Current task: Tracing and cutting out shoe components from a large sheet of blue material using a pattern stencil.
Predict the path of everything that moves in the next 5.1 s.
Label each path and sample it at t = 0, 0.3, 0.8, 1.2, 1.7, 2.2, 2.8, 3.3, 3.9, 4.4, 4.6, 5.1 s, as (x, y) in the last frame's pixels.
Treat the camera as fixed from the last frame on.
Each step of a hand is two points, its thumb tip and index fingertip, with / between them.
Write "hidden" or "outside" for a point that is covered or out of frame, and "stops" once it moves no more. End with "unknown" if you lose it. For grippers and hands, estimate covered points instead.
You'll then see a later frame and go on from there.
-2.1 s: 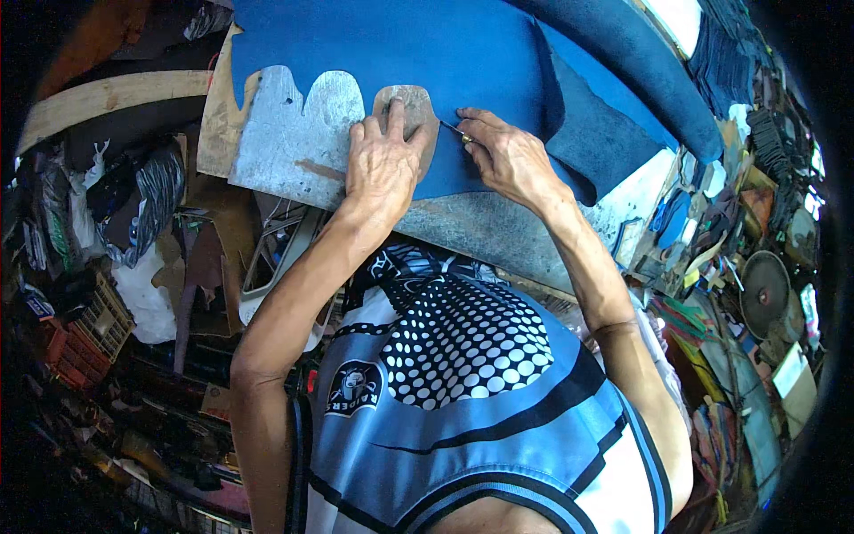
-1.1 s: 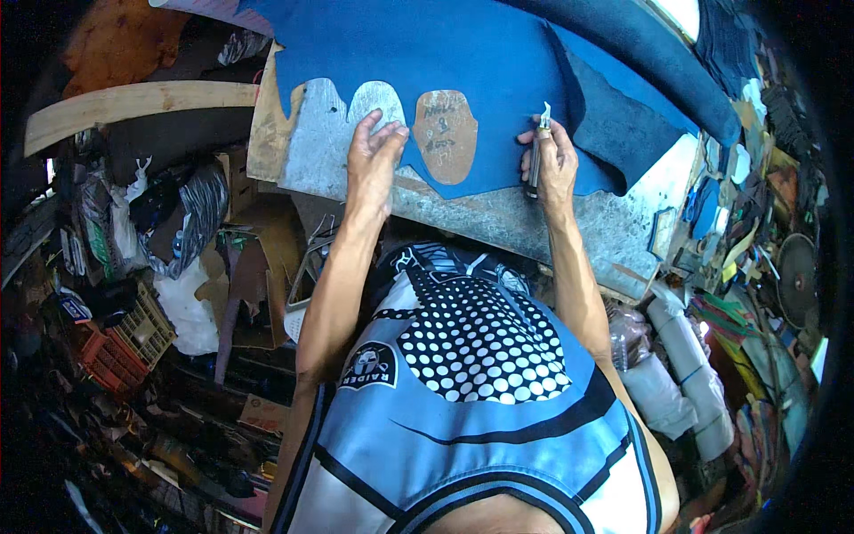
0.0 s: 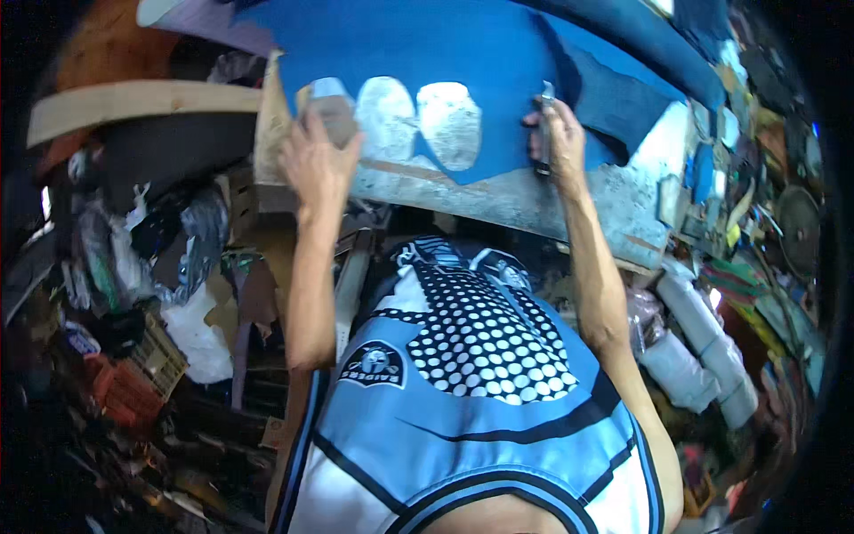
brown cardboard pattern stencil: (331, 123) (317, 140) (446, 168) (461, 130) (456, 129) (447, 133) stops
metal cutting knife: (544, 129) (535, 160) (512, 185) (517, 123) (523, 151) (523, 152) (496, 174) (449, 156) (459, 161) (488, 166) (496, 174) (496, 184)
left hand: (354, 133)/(309, 98) (307, 127)/(286, 108) (399, 176)/(432, 175) (452, 179)/(414, 129) (451, 180)/(419, 133) (454, 179)/(426, 133) (429, 143)/(435, 134) (436, 132)/(440, 120) (443, 132)/(448, 117) (470, 130)/(476, 116) (476, 129)/(482, 114) (466, 131)/(474, 116)
right hand: (548, 106)/(538, 98) (513, 144)/(514, 136) (485, 176)/(481, 164) (496, 127)/(495, 121) (507, 156)/(504, 137) (509, 156)/(504, 133) (511, 187)/(502, 160) (466, 171)/(455, 151) (474, 172)/(462, 152) (493, 178)/(492, 161) (498, 185)/(501, 170) (500, 196)/(499, 174)

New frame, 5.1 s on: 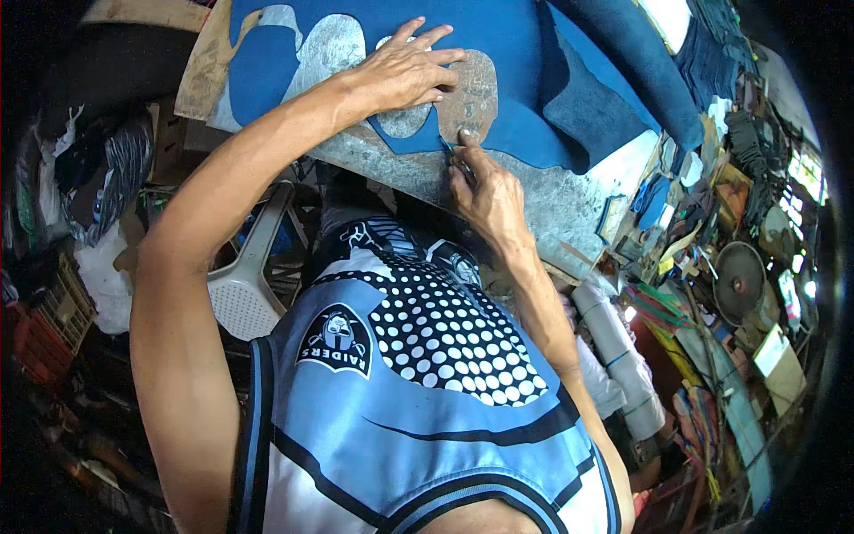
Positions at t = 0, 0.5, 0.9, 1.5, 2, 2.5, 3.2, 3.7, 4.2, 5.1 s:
metal cutting knife: (456, 159) (468, 152) (483, 148) (451, 141) (453, 136) (463, 127) (472, 111) (475, 107) (483, 107) (425, 70)
left hand: (437, 95)/(449, 83) (446, 114)/(453, 81) (443, 121)/(452, 78) (421, 125)/(418, 78) (423, 126)/(420, 78) (429, 125)/(423, 79) (431, 130)/(425, 87) (431, 129)/(426, 88) unknown
right hand: (459, 172)/(462, 148) (474, 166)/(468, 150) (498, 161)/(486, 145) (474, 152)/(454, 138) (481, 139)/(461, 130) (486, 122)/(464, 118) (488, 107)/(466, 100) (493, 105)/(469, 98) (501, 108)/(481, 97) (440, 66)/(417, 60)

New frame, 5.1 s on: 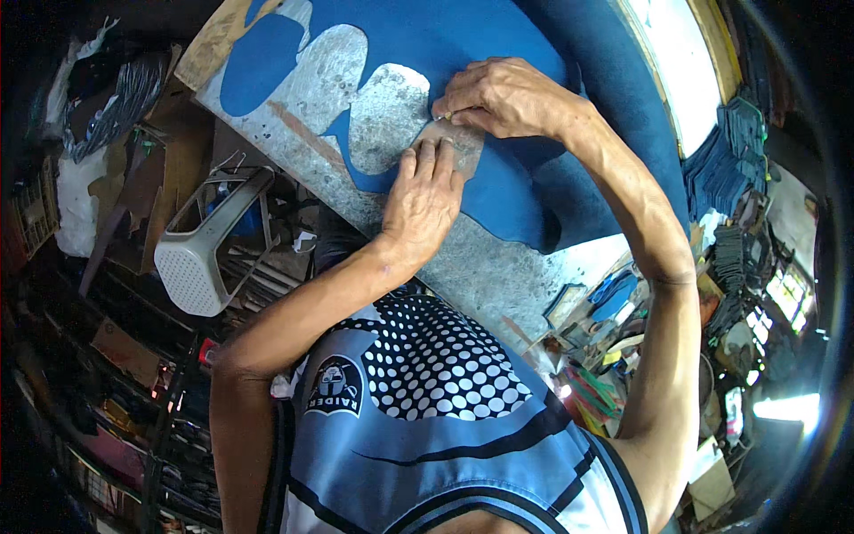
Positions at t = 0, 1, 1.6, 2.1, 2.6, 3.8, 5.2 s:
metal cutting knife: (446, 117) (432, 133) (453, 117) (461, 113) (485, 108) (494, 126) (480, 202)
left hand: (445, 189)/(441, 174) (446, 195)/(445, 179) (446, 186)/(451, 165) (443, 186)/(450, 164) (443, 185)/(448, 162) (433, 180)/(453, 153) (444, 184)/(467, 151)
right hand: (460, 119)/(441, 106) (457, 128)/(445, 117) (473, 115)/(458, 107) (489, 113)/(466, 105) (498, 111)/(483, 99) (502, 134)/(497, 118) (478, 213)/(484, 201)

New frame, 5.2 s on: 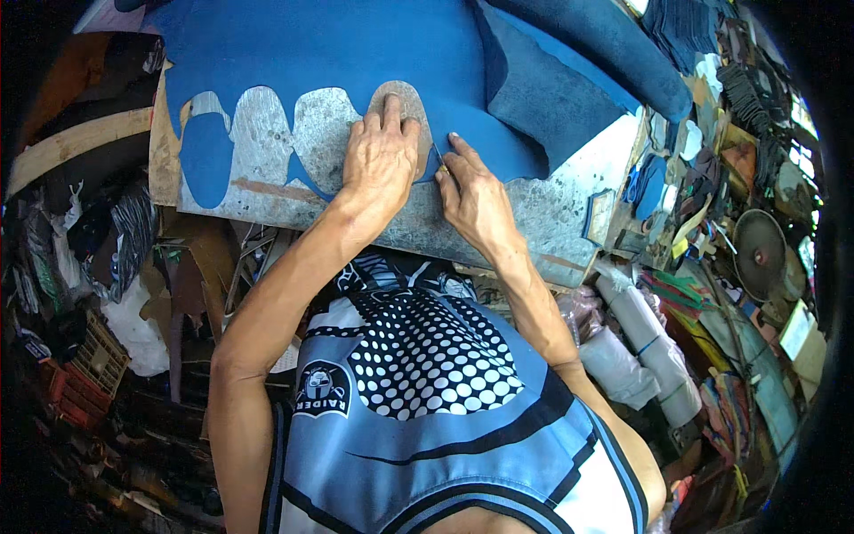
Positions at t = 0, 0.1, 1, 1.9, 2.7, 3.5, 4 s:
brown cardboard pattern stencil: (398, 123) (398, 123) (394, 128) (440, 138) (488, 141) (445, 131) (445, 131)
metal cutting knife: (443, 164) (441, 167) (453, 134) (487, 141) (519, 130) (450, 187) (650, 220)
blue cut-out shoe piece: hidden hidden hidden (388, 148) (446, 138) (407, 223) (644, 185)
left hand: (405, 165)/(406, 125) (405, 166)/(404, 126) (383, 119)/(369, 104) (401, 132)/(396, 114) (425, 144)/(428, 123) (376, 212)/(394, 194) (525, 160)/(532, 137)
right hand: (446, 175)/(448, 161) (445, 179)/(447, 165) (426, 123)/(430, 115) (467, 139)/(476, 121) (490, 130)/(526, 114) (442, 198)/(442, 168) (646, 208)/(652, 198)

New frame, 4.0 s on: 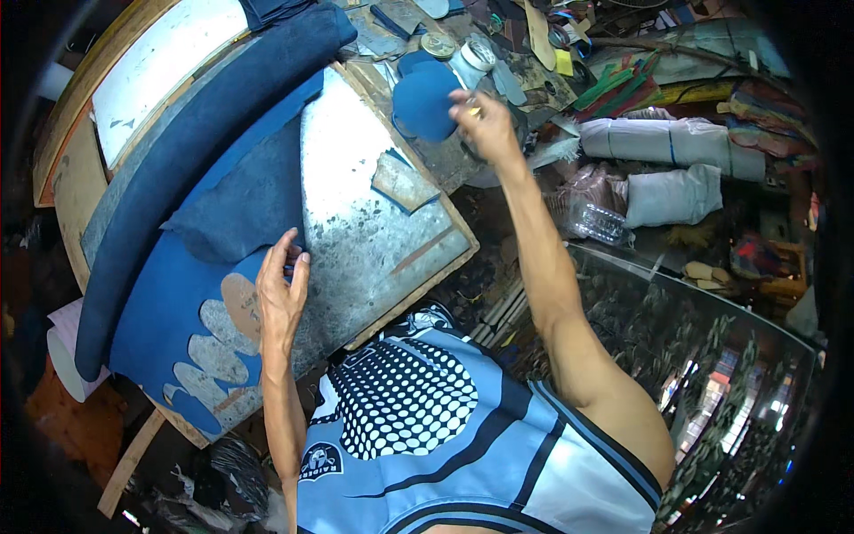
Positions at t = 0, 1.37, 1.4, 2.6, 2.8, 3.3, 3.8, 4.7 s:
metal cutting knife: (474, 113) (464, 138) (453, 158) (420, 147) stops
blue cut-out shoe piece: (426, 104) (415, 122) (394, 137) (334, 207) (338, 200) stops
white marking pen: hidden (463, 81) (463, 81) (463, 81) (463, 75) (387, 175) (369, 191) (367, 188)
left hand: (302, 257)/(291, 233) (342, 224)/(332, 212) (340, 218)/(332, 206) (364, 230)/(319, 198) (367, 223)/(330, 192) (361, 225)/(333, 205) (364, 221)/(338, 204) (338, 209)/(329, 211)
right hand: (452, 115)/(447, 100) (435, 112)/(436, 107) (424, 129)/(424, 125) (443, 109)/(442, 98) (471, 83)/(471, 75) (392, 172)/(383, 165) (372, 193)/(367, 188) (370, 188)/(365, 183)

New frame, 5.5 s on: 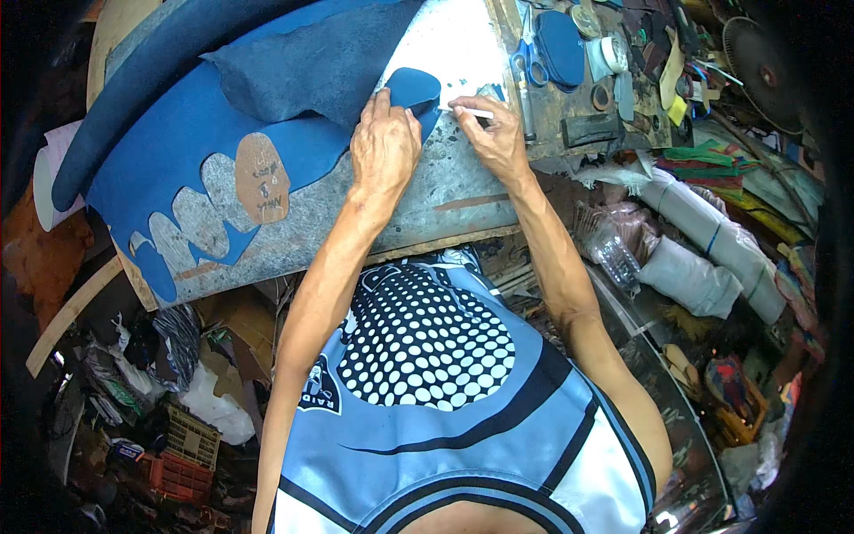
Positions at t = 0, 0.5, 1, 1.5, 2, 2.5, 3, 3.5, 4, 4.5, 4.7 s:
blue cut-out shoe piece: (411, 101) (412, 101) (411, 99) (412, 100) (420, 111) (444, 119) (435, 124) (433, 127) (445, 87) (551, 43) (540, 89)
white marking pen: (468, 111) (479, 106) (465, 113) (496, 106) (460, 147) (476, 137) (469, 136) (452, 140) (487, 147) (604, 106) (612, 122)
left hand: (408, 112)/(394, 114) (426, 132)/(398, 117) (427, 138)/(401, 115) (428, 137)/(399, 114) (405, 106)/(388, 76) (410, 146)/(435, 115) (400, 141)/(417, 110) (411, 132)/(428, 103) (430, 82)/(422, 56) (516, 40)/outside (531, 93)/(518, 39)
right hand: (458, 114)/(454, 107) (469, 103)/(460, 99) (458, 111)/(453, 104) (487, 99)/(476, 102) (444, 150)/(441, 131) (464, 136)/(468, 98) (446, 137)/(453, 113) (443, 140)/(452, 106) (474, 129)/(495, 99) (569, 85)/(574, 64) (583, 106)/(581, 77)

